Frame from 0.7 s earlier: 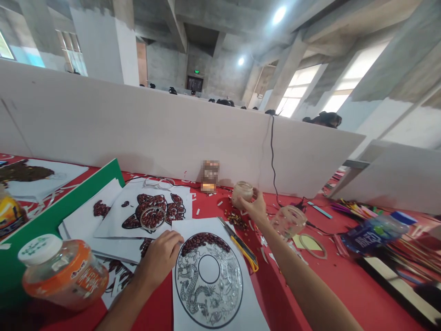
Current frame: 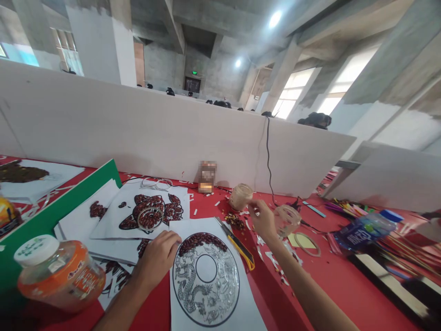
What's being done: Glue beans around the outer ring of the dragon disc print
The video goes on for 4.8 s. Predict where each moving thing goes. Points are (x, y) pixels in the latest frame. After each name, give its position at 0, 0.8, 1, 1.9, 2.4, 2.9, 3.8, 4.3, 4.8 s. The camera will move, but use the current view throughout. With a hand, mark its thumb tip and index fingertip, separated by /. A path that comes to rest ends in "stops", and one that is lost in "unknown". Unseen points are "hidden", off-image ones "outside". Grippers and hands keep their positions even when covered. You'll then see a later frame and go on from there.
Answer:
left hand: (175, 241)/(182, 246) (174, 240)/(181, 246) (174, 240)/(181, 246) (173, 241)/(181, 245) (173, 241)/(181, 246) (173, 241)/(181, 246) (196, 263)/(207, 265) outside unknown
right hand: (247, 205)/(245, 201) (236, 214)/(233, 215) (229, 226)/(226, 226) (206, 241)/(204, 244) (207, 246)/(200, 242) (218, 249)/(204, 238) (238, 219)/(233, 219) (229, 222)/(227, 223) (220, 232)/(214, 231)

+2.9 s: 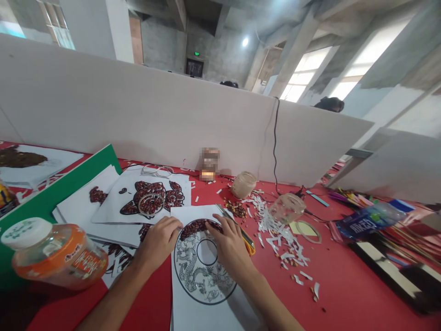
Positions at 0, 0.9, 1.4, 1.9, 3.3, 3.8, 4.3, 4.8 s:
left hand: (175, 227)/(183, 232) (198, 248)/(208, 251) outside unknown
right hand: (220, 235)/(206, 224) (241, 207)/(236, 207) (231, 209)/(229, 210) (222, 219)/(217, 218) (211, 239)/(201, 230) (213, 239)/(202, 228) (230, 207)/(227, 208) (228, 211)/(225, 213)

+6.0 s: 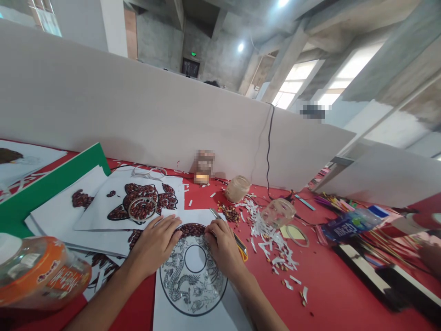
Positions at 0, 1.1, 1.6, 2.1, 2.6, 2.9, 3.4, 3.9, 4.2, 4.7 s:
right hand: (208, 232)/(205, 234) (210, 248)/(201, 238) (215, 248)/(201, 235) (220, 237)/(209, 226) (228, 210)/(226, 215) (221, 220)/(219, 220) (204, 236)/(203, 238) (207, 241)/(200, 239) (210, 243)/(201, 236) (223, 232)/(211, 224)

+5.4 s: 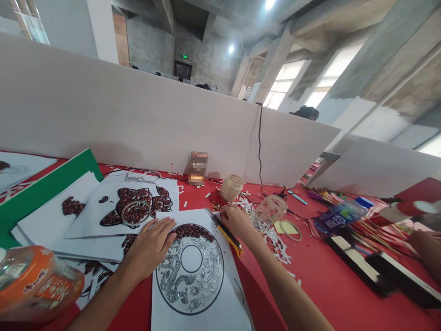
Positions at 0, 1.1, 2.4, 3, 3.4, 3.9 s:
right hand: (226, 214)/(224, 216) (210, 248)/(200, 239) (227, 212)/(225, 215) (213, 239)/(210, 240) (210, 238)/(207, 242) (212, 243)/(207, 244)

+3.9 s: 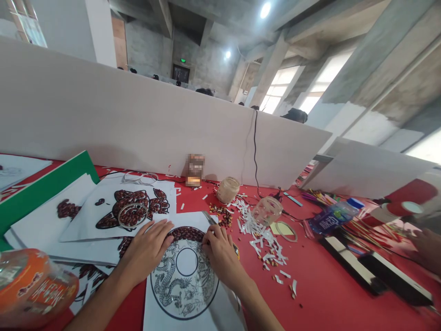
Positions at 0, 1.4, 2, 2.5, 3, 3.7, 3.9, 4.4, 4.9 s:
right hand: (209, 245)/(204, 245) (213, 254)/(201, 243) (228, 224)/(218, 222) (228, 222)/(225, 224) (212, 250)/(208, 250) (213, 260)/(205, 251) (211, 262)/(202, 249) (210, 244)/(206, 246) (214, 248)/(207, 248)

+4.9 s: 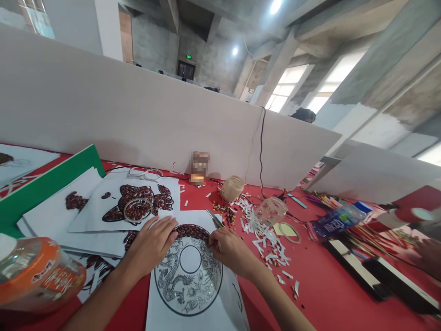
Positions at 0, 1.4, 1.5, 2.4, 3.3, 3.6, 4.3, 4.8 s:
right hand: (218, 246)/(210, 246) (215, 242)/(214, 246) (215, 241)/(214, 246) (218, 254)/(207, 246) (231, 233)/(220, 228) (229, 221)/(226, 223) (225, 247)/(223, 250) (222, 246)/(219, 248)

